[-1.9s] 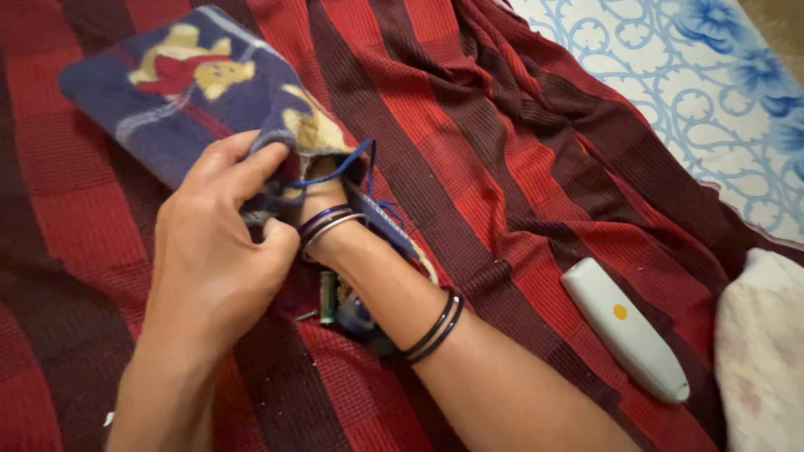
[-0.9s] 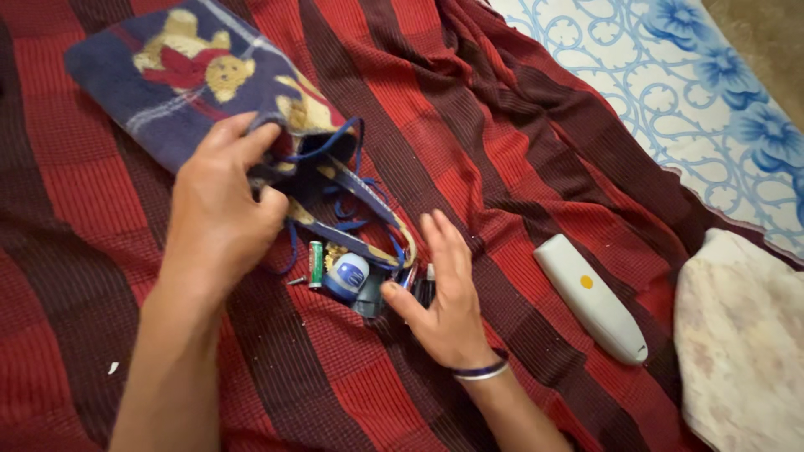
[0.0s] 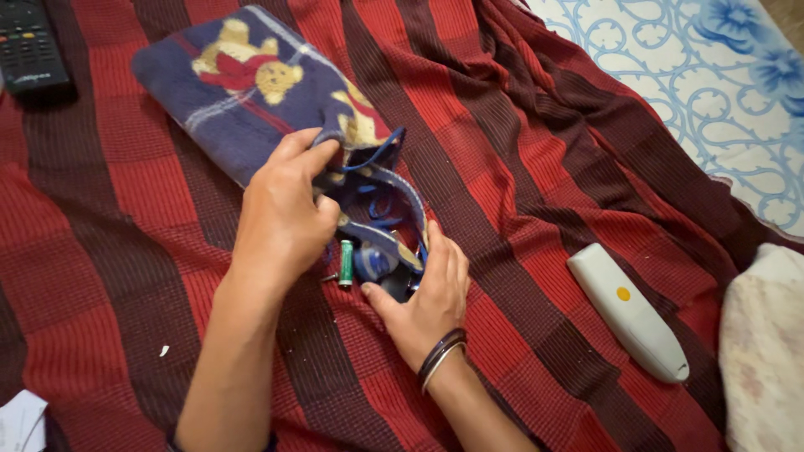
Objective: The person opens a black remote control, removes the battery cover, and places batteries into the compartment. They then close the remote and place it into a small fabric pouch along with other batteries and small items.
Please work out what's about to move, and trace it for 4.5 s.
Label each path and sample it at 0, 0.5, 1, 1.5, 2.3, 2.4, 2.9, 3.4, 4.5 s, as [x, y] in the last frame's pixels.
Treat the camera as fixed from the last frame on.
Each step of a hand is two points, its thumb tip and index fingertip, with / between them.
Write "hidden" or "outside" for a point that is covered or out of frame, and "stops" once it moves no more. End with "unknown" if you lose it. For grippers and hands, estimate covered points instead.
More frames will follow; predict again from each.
green battery: [345, 264] [345, 264] [345, 264] [345, 264] [349, 238] [357, 234] [369, 223] [367, 216] [348, 158]
small blue and white container: [374, 261] [371, 263] [367, 263] [374, 264] [367, 265] [374, 261] [387, 244] [389, 234] [377, 217]
left hand: [322, 196]/[332, 138] [319, 196]/[329, 140] [325, 198]/[334, 143] [328, 202]/[333, 147] [322, 201]/[333, 149] [319, 200]/[328, 149] [318, 202]/[327, 151] [315, 206]/[324, 154] [302, 187]/[304, 122]
right hand: [369, 287]/[433, 222] [389, 272]/[420, 222] [391, 263]/[399, 235] [399, 256]/[407, 226] [346, 269]/[360, 236] [357, 264]/[371, 232] [363, 252]/[386, 204] [373, 246]/[380, 207] [361, 195]/[353, 194]

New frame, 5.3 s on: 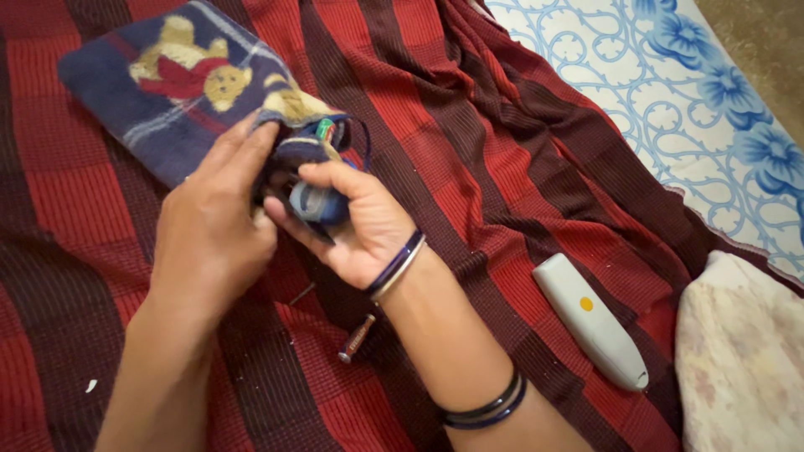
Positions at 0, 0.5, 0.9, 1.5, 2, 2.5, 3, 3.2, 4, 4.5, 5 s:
blue teddy bear fabric pouch: [201, 103] [203, 95] [190, 97] [194, 93] [191, 100] [187, 91] [188, 88] [201, 90] [211, 103] [211, 102] [229, 115]
green battery: [324, 129] [340, 111] hidden hidden hidden hidden hidden hidden hidden hidden hidden
small blue and white container: [319, 202] [311, 166] [278, 144] hidden hidden hidden [326, 259] [326, 259] [326, 259] [318, 240] [347, 268]
blue battery: hidden hidden hidden hidden hidden hidden [395, 266] [395, 266] [395, 266] [341, 316] [358, 323]
gold metal trinket: hidden hidden hidden [306, 189] [305, 189] [317, 208] [332, 233] stops
left hand: [262, 204]/[269, 120] [260, 197]/[256, 94] [259, 198]/[245, 84] [266, 198]/[246, 82] [256, 196]/[225, 99] [241, 192]/[206, 82] [227, 182]/[180, 77] [217, 187]/[170, 85] [239, 191]/[193, 89] [245, 194]/[211, 97] [260, 198]/[234, 104]
right hand: [313, 172]/[298, 157] [303, 136]/[288, 107] [287, 141]/[277, 102] [267, 122]/[267, 79] [278, 140]/[262, 100] [276, 118]/[286, 59] [266, 67]/[249, 11] [337, 44]/outside [379, 304]/[420, 229] [296, 251]/[314, 211] [316, 337]/[318, 268]

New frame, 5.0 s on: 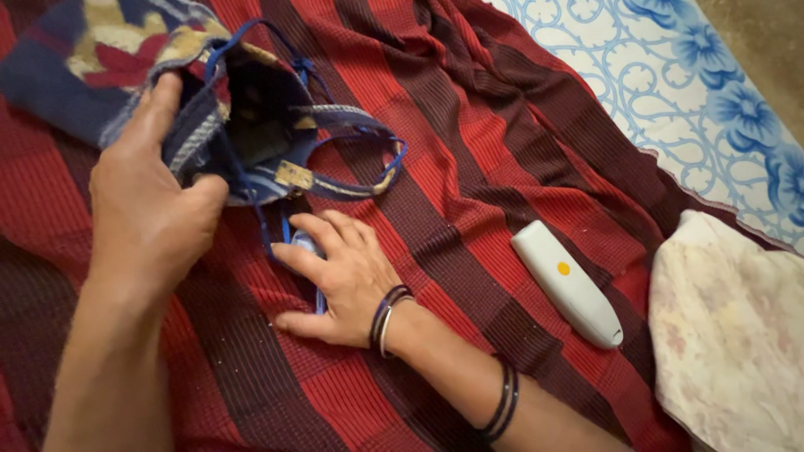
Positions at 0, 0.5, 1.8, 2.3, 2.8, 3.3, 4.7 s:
blue teddy bear fabric pouch: [157, 85] [162, 89] [143, 92] [134, 68] [126, 69] [121, 77] [141, 93]
small blue and white container: [305, 246] [332, 265] [367, 214] hidden hidden hidden hidden
blue battery: [320, 301] [325, 314] [341, 279] [341, 279] [341, 279] [341, 279] hidden
left hand: [205, 177]/[162, 73] [205, 181]/[162, 79] [224, 189]/[196, 91] [224, 193]/[218, 76] [194, 176]/[167, 49] [174, 169]/[129, 54] [184, 187]/[152, 78]
right hand: [282, 317]/[278, 248] [316, 261]/[321, 244] [311, 223]/[316, 215] [251, 96]/[242, 95] [189, 38]/[149, 45] [313, 238]/[307, 205] [226, 244]/[272, 176]

